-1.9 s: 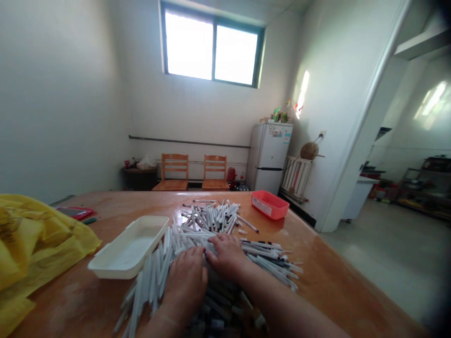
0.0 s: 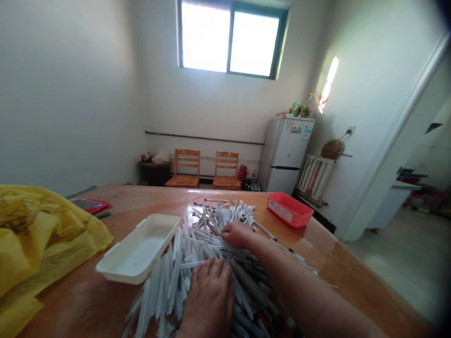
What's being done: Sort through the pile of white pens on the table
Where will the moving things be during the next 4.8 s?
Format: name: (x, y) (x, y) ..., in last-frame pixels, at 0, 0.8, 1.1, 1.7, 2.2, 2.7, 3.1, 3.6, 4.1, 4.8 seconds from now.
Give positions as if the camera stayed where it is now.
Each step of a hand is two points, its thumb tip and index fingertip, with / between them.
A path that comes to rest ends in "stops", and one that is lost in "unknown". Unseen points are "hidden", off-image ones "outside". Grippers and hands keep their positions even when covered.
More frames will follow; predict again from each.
white pen: hidden hidden hidden hidden hidden (225, 231) (237, 272) (246, 282) (242, 278) (247, 285)
left hand: (228, 287)/(234, 270) (228, 288)/(233, 270) (226, 287)/(233, 272) (225, 289)/(231, 271) (226, 287)/(231, 272) (234, 287)/(233, 265) (218, 253)/(221, 243) (223, 257)/(223, 251) (225, 258)/(228, 256) (238, 268)/(240, 267)
right hand: (223, 236)/(226, 239) (227, 234)/(230, 232) (218, 239)/(221, 237) (230, 230)/(235, 230) (220, 232)/(224, 230) (237, 237)/(238, 239) (255, 291)/(251, 295) (263, 283)/(250, 308) (261, 296)/(257, 310) (257, 299)/(258, 313)

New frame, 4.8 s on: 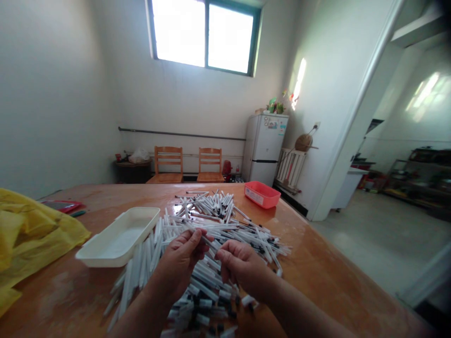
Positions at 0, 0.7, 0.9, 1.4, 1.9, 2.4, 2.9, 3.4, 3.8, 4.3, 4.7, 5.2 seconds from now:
white pen: (211, 245) (180, 225) (196, 236) (211, 236) (207, 237) (210, 241) (210, 242) (209, 243) (209, 243) (202, 241) (203, 240) (166, 225)
left hand: (204, 233)/(208, 234) (189, 225)/(191, 226) (207, 239)/(209, 229) (211, 242)/(202, 232) (208, 235)/(211, 234) (207, 236)/(207, 238) (207, 237)/(207, 241) (206, 236)/(206, 240) (206, 236)/(206, 240) (200, 234)/(199, 243) (202, 232)/(200, 240) (176, 228)/(178, 224)
right hand: (218, 252)/(220, 263) (224, 252)/(221, 245) (227, 246)/(226, 258) (233, 235)/(229, 249) (232, 236)/(225, 252) (224, 248)/(224, 256) (223, 244)/(225, 253) (220, 248)/(223, 257) (222, 244)/(223, 251) (223, 253)/(226, 256) (223, 251)/(223, 257) (230, 244)/(232, 248)

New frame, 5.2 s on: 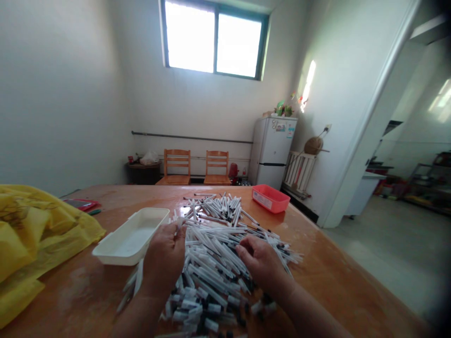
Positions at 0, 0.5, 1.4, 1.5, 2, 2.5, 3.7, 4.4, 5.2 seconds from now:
white pen: hidden hidden (208, 214) (206, 215) (207, 248) (209, 245) (210, 250) (212, 247) (217, 249)
left hand: (186, 230)/(188, 225) (196, 247)/(203, 237) (201, 243)/(206, 240) (200, 237)/(204, 234) (187, 226)/(193, 222) (196, 228)/(199, 239) (200, 232)/(195, 251) (190, 230)/(187, 247) (210, 239)/(213, 242)
right hand: (240, 248)/(241, 252) (246, 225)/(245, 229) (214, 219)/(216, 219) (214, 221)/(214, 222) (219, 257)/(218, 260) (221, 256)/(223, 266) (225, 261)/(226, 269) (227, 257)/(228, 263) (231, 239)/(224, 252)

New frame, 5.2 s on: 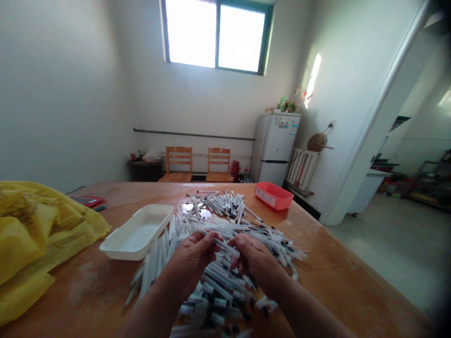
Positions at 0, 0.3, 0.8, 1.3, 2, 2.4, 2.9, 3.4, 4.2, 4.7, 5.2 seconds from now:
white pen: (223, 245) (214, 239) (217, 243) (219, 241) (218, 243) (215, 242) stops
left hand: (216, 236)/(219, 239) (211, 232)/(215, 231) (209, 229)/(210, 239) (211, 230)/(209, 234) (212, 231)/(210, 235) (210, 229)/(206, 236) (211, 230)/(210, 235) (207, 228)/(207, 238) (209, 229)/(208, 240) (211, 230)/(214, 236) (209, 228)/(209, 237)
right hand: (237, 236)/(230, 248) (230, 249)/(227, 263) (226, 252)/(230, 268) (226, 254)/(231, 265) (226, 252)/(230, 266) (224, 254)/(227, 263) (224, 253)/(228, 267) (223, 254)/(227, 265) (223, 255)/(226, 264) (225, 250)/(220, 263) (222, 257)/(222, 264)

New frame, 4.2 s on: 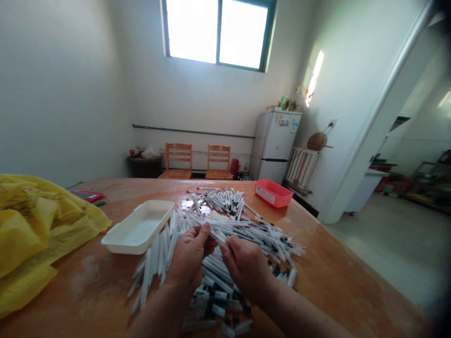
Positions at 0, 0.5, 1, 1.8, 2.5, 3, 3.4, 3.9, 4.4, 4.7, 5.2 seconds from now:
white pen: (217, 238) (218, 239) (216, 240) (209, 236) (216, 235) (207, 226) (201, 227) (172, 227) hidden hidden hidden
left hand: (211, 224)/(209, 235) (213, 225)/(216, 231) (211, 223)/(211, 232) (202, 220)/(201, 226) (209, 224)/(209, 226) (203, 224)/(203, 223) (201, 228)/(199, 227) (170, 221)/(170, 224) (178, 228)/(179, 227) (193, 232)/(197, 233) (198, 236)/(202, 236)
right hand: (225, 249)/(228, 258) (227, 244)/(222, 257) (224, 251)/(224, 258) (224, 252)/(227, 261) (228, 246)/(225, 245) (245, 229)/(245, 235) (254, 224)/(253, 229) (244, 231)/(249, 243) (252, 225)/(251, 232) (252, 212)/(251, 215) (241, 208)/(244, 207)

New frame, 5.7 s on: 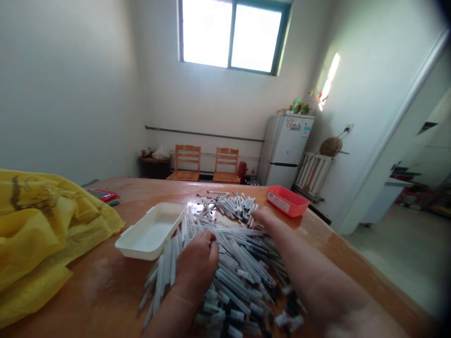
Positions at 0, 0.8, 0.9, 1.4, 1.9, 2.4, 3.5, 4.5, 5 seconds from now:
white pen: (252, 216) (237, 271) (236, 255) (240, 254) (238, 251) (238, 249) (238, 254) (248, 245) (238, 251)
left hand: (213, 244)/(217, 244) (231, 238)/(236, 239) (231, 237)/(233, 238) (232, 236)/(229, 247) (230, 234)/(232, 242) (230, 234)/(235, 232) (233, 237)/(232, 244) (236, 240)/(235, 244) (228, 234)/(226, 238)
right hand: (251, 211)/(253, 210) (236, 275)/(238, 284) (242, 265)/(237, 281) (247, 267)/(255, 281) (247, 267)/(247, 286) (250, 262)/(245, 281) (245, 267)/(250, 283) (255, 258)/(255, 270) (263, 245)/(255, 263)

